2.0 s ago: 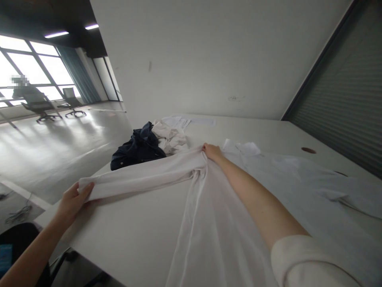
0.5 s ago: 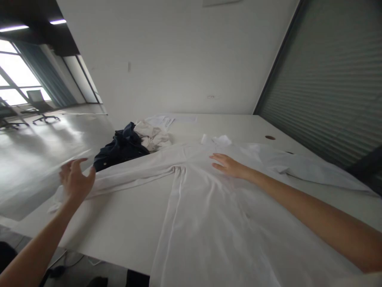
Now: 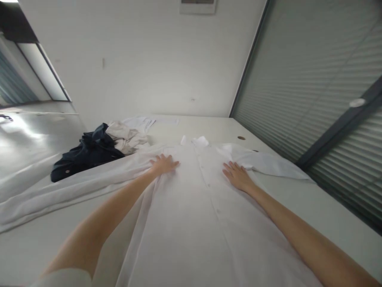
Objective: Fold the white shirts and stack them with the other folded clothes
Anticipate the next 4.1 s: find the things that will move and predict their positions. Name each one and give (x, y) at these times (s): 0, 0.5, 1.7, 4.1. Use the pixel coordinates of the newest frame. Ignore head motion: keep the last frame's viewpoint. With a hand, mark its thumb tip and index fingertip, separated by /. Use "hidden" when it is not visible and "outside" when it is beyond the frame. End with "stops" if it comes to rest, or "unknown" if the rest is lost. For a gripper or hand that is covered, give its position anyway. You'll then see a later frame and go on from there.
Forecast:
pinkish-white long-sleeved shirt: (125, 137) (125, 137) (125, 137) (180, 140)
left hand: (177, 161)/(171, 158) (175, 164)/(169, 155) outside/(210, 254) (214, 92)/(217, 108)
right hand: (224, 171)/(225, 164) (231, 187)/(230, 176) (304, 286)/(302, 246) (242, 222)/(236, 206)

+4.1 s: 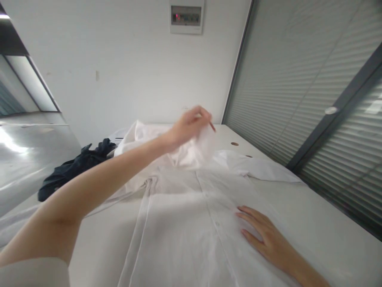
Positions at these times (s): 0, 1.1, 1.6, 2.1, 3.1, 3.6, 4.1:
pinkish-white long-sleeved shirt: (176, 151) (148, 185) (163, 184) (184, 182) (175, 206) (189, 197) (193, 221)
left hand: (207, 107)/(210, 119) (120, 171)/(114, 161) (116, 169)/(106, 157) (145, 150)/(162, 151) (146, 150)/(153, 145) (142, 151)/(140, 147) (160, 184)/(158, 177)
right hand: (243, 231)/(235, 214) (163, 176)/(161, 171) unknown

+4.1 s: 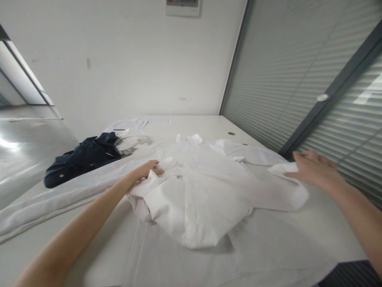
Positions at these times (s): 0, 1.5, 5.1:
pinkish-white long-sleeved shirt: (194, 199) (191, 184) (194, 174)
left hand: (162, 171)/(159, 164) (183, 138)/(179, 142) (131, 150)/(127, 146)
right hand: (276, 164)/(283, 154) (202, 144)/(204, 146) (291, 177)/(279, 172)

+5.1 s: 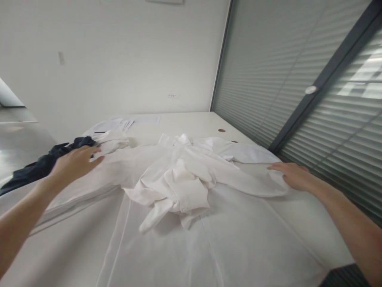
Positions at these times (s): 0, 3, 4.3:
pinkish-white long-sleeved shirt: (179, 179) (174, 198) (178, 175)
left hand: (105, 158)/(100, 153) (203, 146)/(202, 142) (154, 230)/(161, 227)
right hand: (281, 175)/(269, 170) (260, 151)/(265, 151) (204, 181)/(191, 181)

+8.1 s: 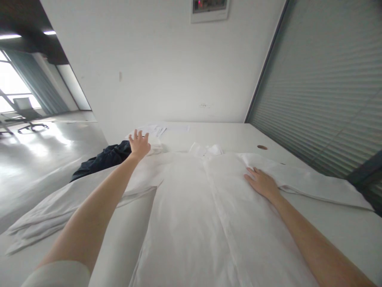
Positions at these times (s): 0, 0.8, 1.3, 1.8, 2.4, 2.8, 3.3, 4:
navy short-sleeved shirt: (104, 159) (162, 177) (227, 198) (220, 194) (206, 193) (206, 198) (197, 243) outside

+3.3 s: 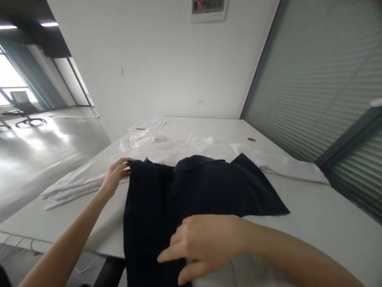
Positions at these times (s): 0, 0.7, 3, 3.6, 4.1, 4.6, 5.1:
navy short-sleeved shirt: (191, 195) (189, 225) (238, 144) (211, 200) (204, 186) (202, 187) (207, 193)
right hand: outside/(159, 264) (186, 198)/(159, 188) unknown

